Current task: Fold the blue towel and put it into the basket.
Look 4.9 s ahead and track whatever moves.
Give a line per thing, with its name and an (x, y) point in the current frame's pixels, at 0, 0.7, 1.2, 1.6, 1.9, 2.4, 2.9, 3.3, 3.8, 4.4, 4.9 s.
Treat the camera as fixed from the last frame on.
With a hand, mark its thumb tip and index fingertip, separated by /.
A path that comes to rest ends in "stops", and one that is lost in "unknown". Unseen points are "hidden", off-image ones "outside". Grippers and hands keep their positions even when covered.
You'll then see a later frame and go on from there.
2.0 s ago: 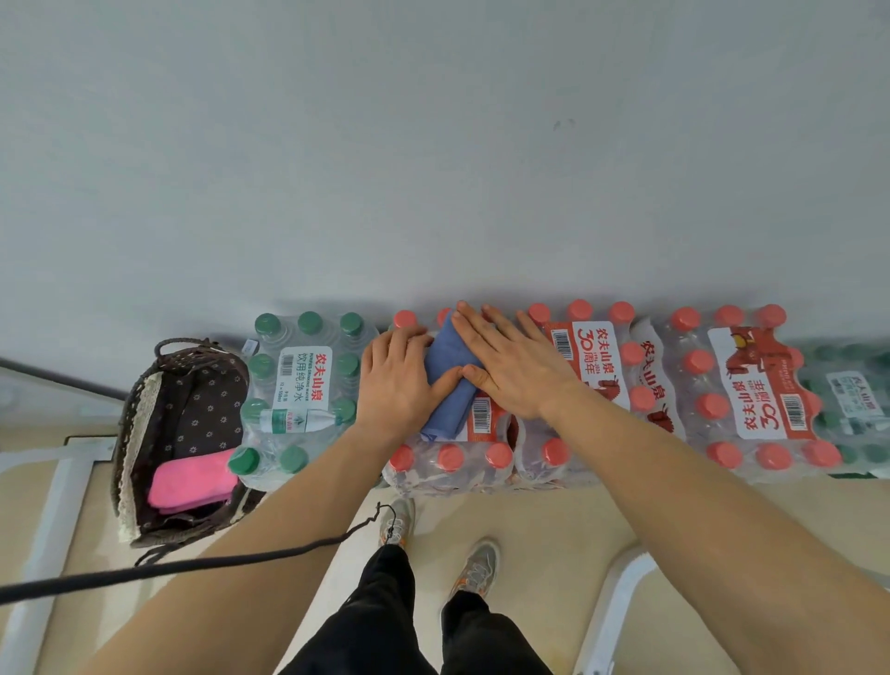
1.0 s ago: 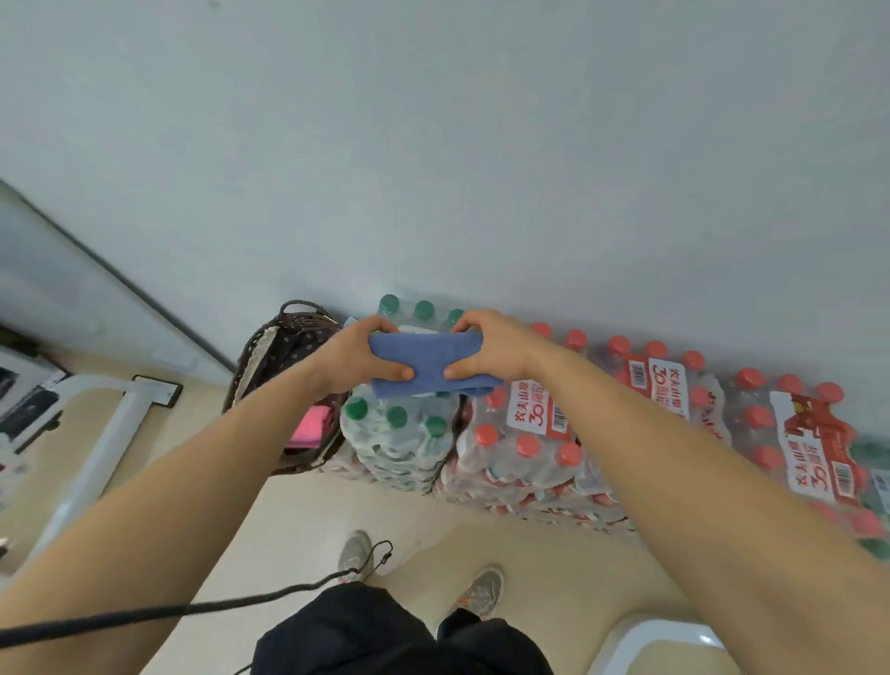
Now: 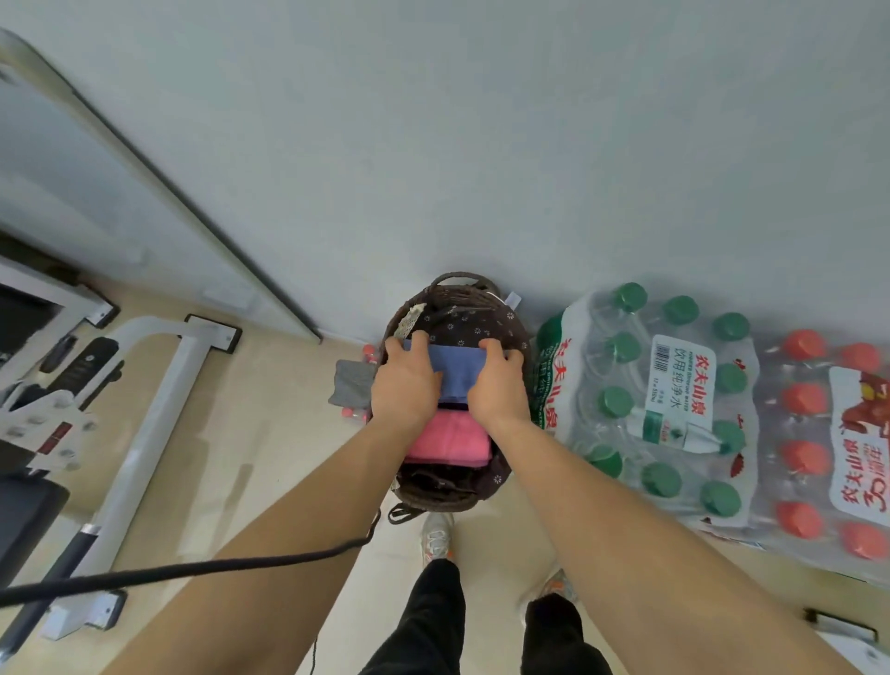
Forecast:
blue towel: (455, 372) (449, 385) (453, 373) (439, 376) (417, 397) hidden hidden hidden hidden hidden hidden
left hand: (431, 374)/(419, 349) (412, 391)/(418, 392) (422, 394)/(432, 381) (386, 431)/(382, 405) (309, 556)/(292, 507) outside unknown
right hand: (483, 387)/(481, 345) (482, 386)/(475, 386) (487, 414)/(475, 386) (496, 418)/(480, 385) (453, 505)/(429, 448) outside unknown

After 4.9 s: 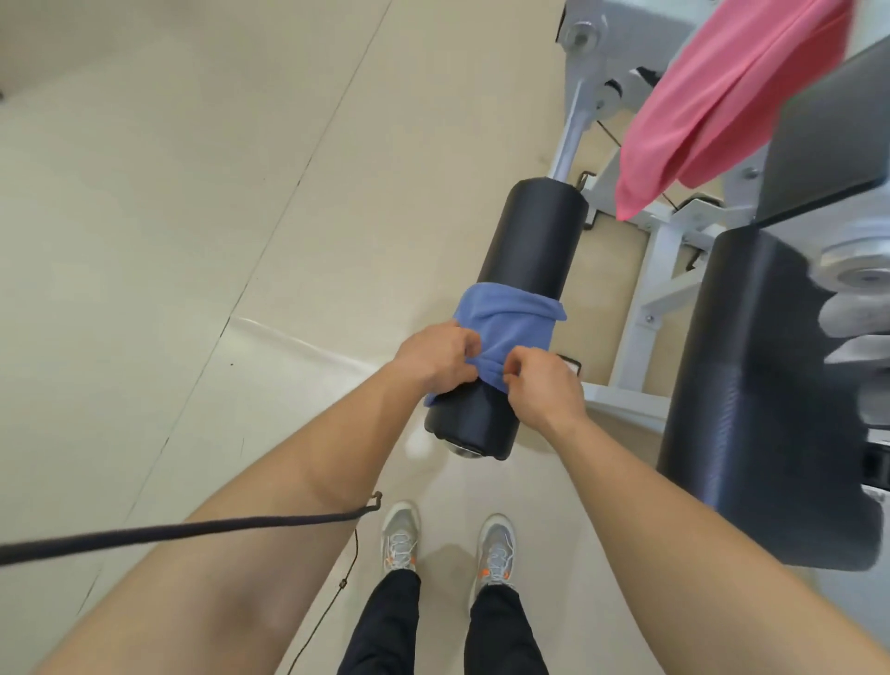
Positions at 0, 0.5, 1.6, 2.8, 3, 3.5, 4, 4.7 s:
blue towel: (506, 327) (494, 436) outside hidden hidden hidden hidden hidden
left hand: (471, 366)/(471, 361) (560, 421)/(574, 411) unknown
right hand: (518, 374)/(512, 376) (604, 464)/(598, 463) outside unknown

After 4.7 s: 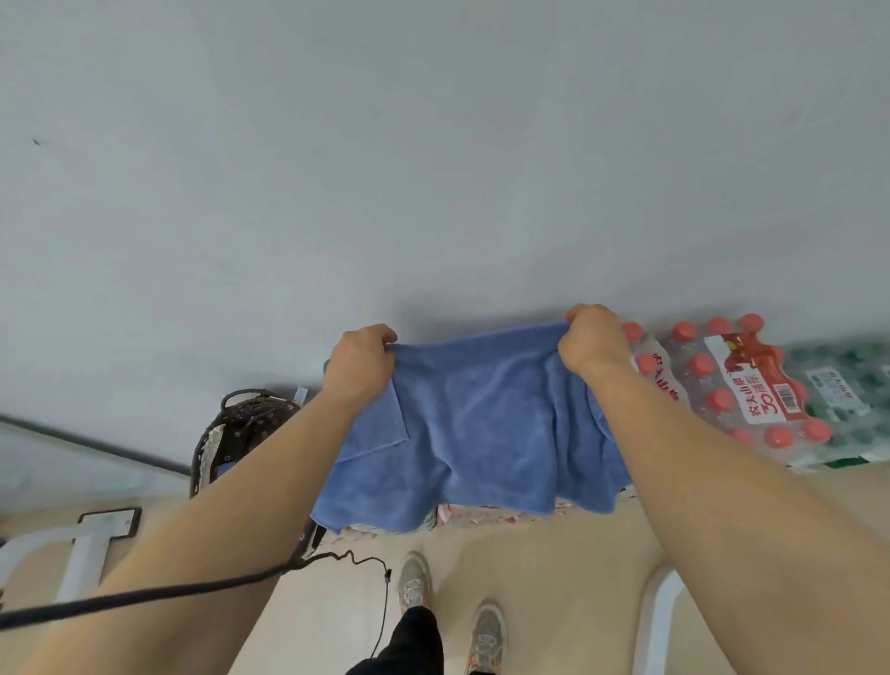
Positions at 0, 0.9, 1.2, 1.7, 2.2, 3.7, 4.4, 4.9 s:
blue towel: (473, 425) (470, 416) (462, 421) (462, 421) (481, 402) (567, 410) (508, 412) (508, 412)
left hand: (381, 350)/(394, 341) (324, 380)/(320, 382) (290, 378)/(285, 370) (445, 377)/(448, 386) (590, 375)/(587, 388) (660, 302)/(655, 301) (523, 340)/(528, 341) (340, 374)/(347, 369)
right hand: (588, 341)/(572, 337) (404, 393)/(390, 377) (381, 391)/(374, 371) (509, 383)/(507, 369) (625, 378)/(641, 376) (690, 378)/(698, 387) (573, 357)/(570, 342) (405, 379)/(401, 361)

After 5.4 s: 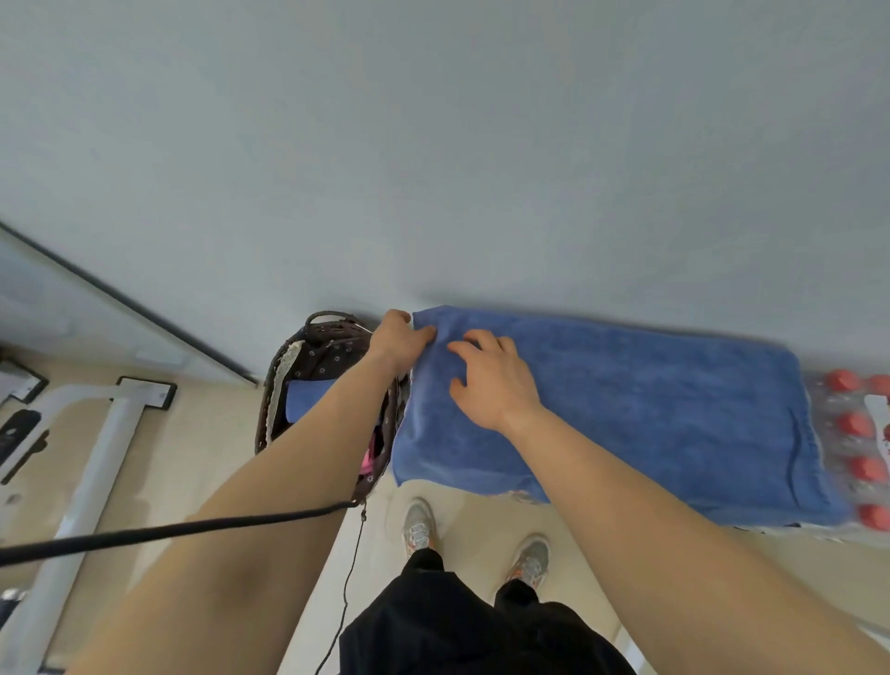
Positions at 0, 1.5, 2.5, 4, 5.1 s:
blue towel: (598, 415) (638, 423) (694, 438) (682, 437) (726, 448)
left hand: (432, 329)/(408, 323) (470, 281)/(475, 285) (853, 325)/(863, 319) (738, 355)/(730, 334) (843, 377)/(857, 371)
right hand: (459, 375)/(453, 341) (556, 456)/(549, 443) (874, 543)/(876, 559) (791, 366)/(782, 366) (883, 381)/outside

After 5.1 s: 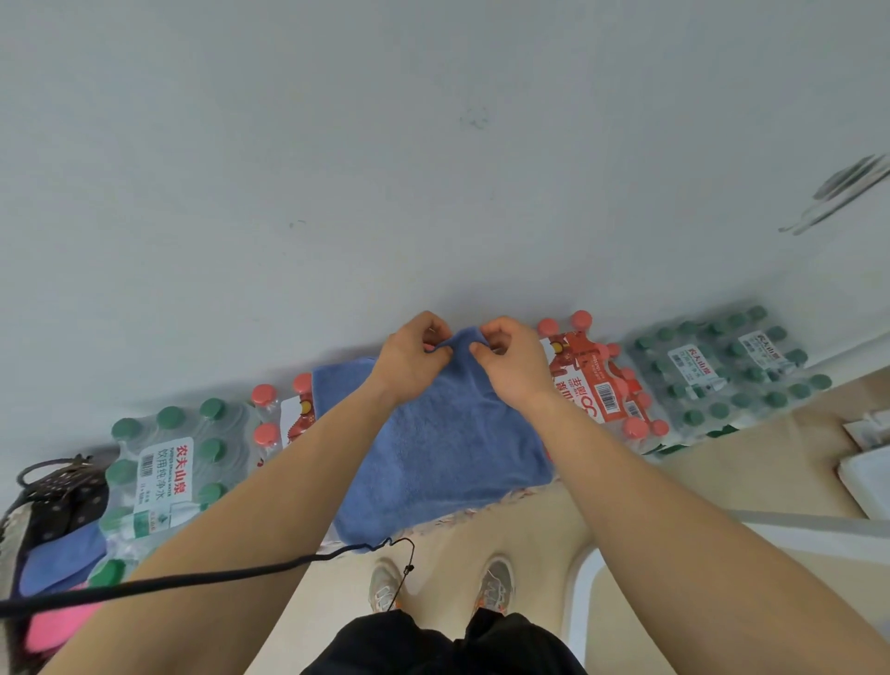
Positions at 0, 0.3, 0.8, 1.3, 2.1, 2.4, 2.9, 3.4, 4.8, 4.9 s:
blue towel: (438, 438) (436, 444) (437, 443) (438, 443) (434, 451) (432, 443) (429, 410) (413, 388) (349, 480) (353, 462)
left hand: (444, 350)/(447, 343) (447, 338)/(453, 342) (446, 333)/(451, 338) (446, 324)/(456, 330) (443, 336)/(453, 339) (450, 340)/(444, 339) (373, 330)/(375, 332) (282, 363)/(291, 369) (194, 443)/(205, 434) (201, 414)/(214, 406)
right hand: (473, 342)/(476, 338) (467, 343)/(470, 341) (463, 332)/(460, 338) (460, 336)/(459, 339) (454, 336)/(460, 328) (461, 322)/(459, 320) (466, 255)/(462, 252) (458, 231)/(453, 230) (462, 351)/(455, 346) (459, 333)/(451, 332)

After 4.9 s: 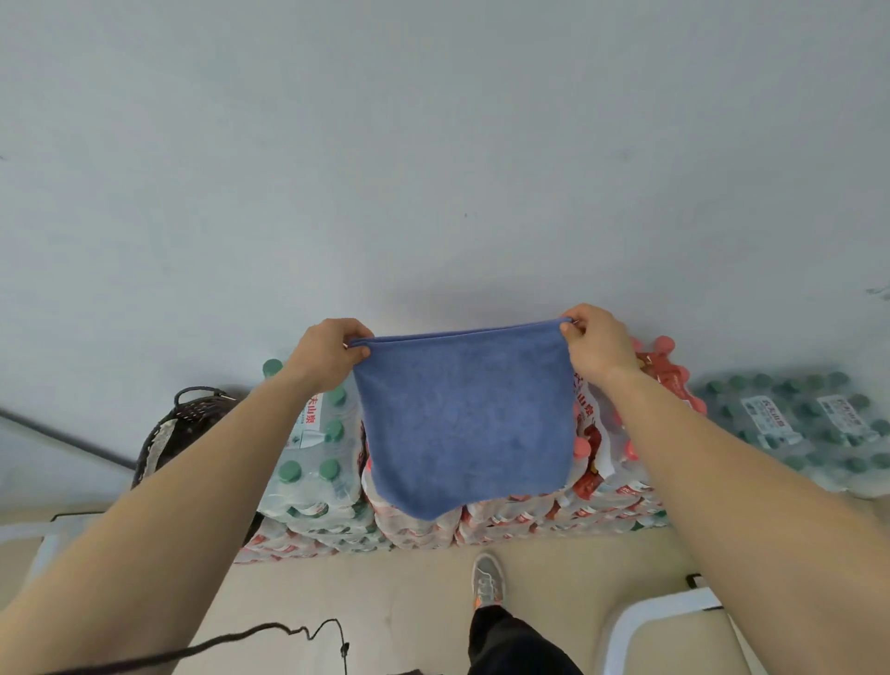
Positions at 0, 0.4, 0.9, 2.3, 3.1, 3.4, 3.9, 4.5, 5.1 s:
blue towel: (467, 413) (475, 383) (479, 406) (478, 417) (478, 421) (479, 419) (438, 407) (410, 396) (367, 380)
left hand: (360, 351)/(371, 347) (375, 297)/(367, 305) (379, 356)/(379, 369) (465, 412)/(450, 382) (400, 395)/(386, 382) (395, 401)/(392, 393) (367, 367)/(347, 363) (343, 365)/(333, 372) (320, 336)/(316, 338)
right hand: (570, 323)/(561, 322) (561, 291)/(553, 289) (563, 356)/(556, 358) (481, 410)/(486, 376) (497, 403)/(499, 374) (453, 442)/(451, 396) (409, 431)/(404, 384) (408, 440)/(398, 394) (362, 445)/(350, 403)

